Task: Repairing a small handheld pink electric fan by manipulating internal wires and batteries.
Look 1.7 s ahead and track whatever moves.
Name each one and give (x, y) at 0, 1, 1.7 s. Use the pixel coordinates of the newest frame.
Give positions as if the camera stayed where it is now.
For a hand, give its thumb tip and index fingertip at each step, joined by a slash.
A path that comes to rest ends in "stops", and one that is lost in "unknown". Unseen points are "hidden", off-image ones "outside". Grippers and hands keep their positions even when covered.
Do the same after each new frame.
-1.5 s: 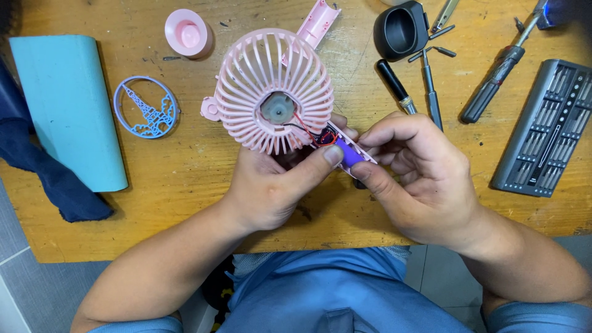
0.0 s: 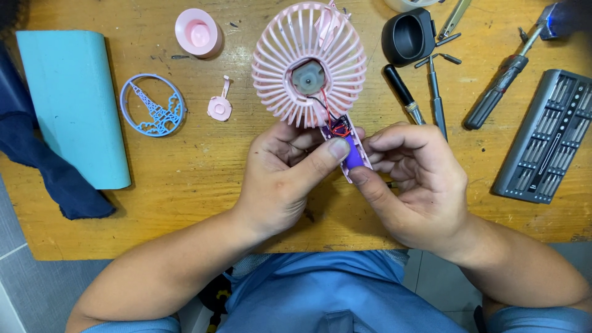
pink handheld fan with exposed purple battery: (312, 82) (336, 83) (326, 93)
left hand: (336, 154)/(336, 126) (330, 142)/(343, 130) (315, 146)/(337, 135)
right hand: (357, 179)/(378, 144) (334, 190)/(354, 140) (417, 326)/(410, 329)

